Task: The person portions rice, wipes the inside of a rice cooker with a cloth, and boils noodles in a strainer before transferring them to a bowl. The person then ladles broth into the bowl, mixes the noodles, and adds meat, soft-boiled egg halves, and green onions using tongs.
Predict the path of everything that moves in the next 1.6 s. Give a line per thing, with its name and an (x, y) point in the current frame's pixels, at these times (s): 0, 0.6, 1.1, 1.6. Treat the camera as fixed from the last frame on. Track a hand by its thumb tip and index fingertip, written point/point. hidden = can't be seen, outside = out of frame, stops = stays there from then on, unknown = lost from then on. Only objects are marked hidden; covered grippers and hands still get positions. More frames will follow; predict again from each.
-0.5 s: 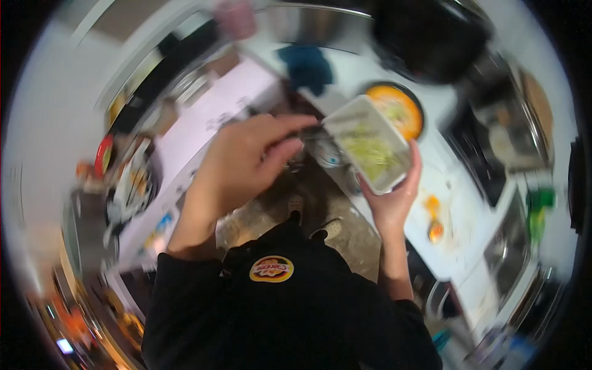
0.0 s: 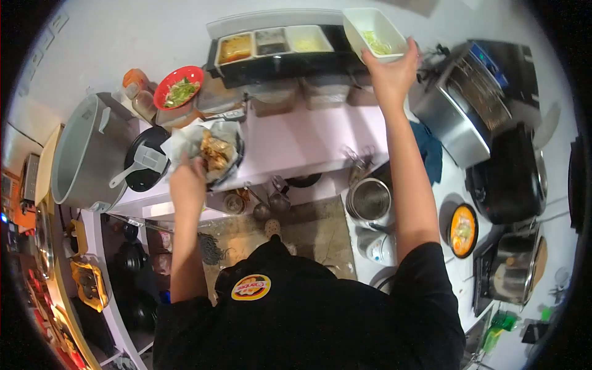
white tub of chopped green onions: (375, 36) (380, 45) stops
left hand: (198, 159)/(187, 151) (129, 210)/(125, 205) (86, 259)/(88, 259) (77, 238)/(78, 241)
right hand: (366, 53)/(412, 40) (344, 60)/(380, 55) (320, 211)/(341, 194) (263, 276)/(267, 265)

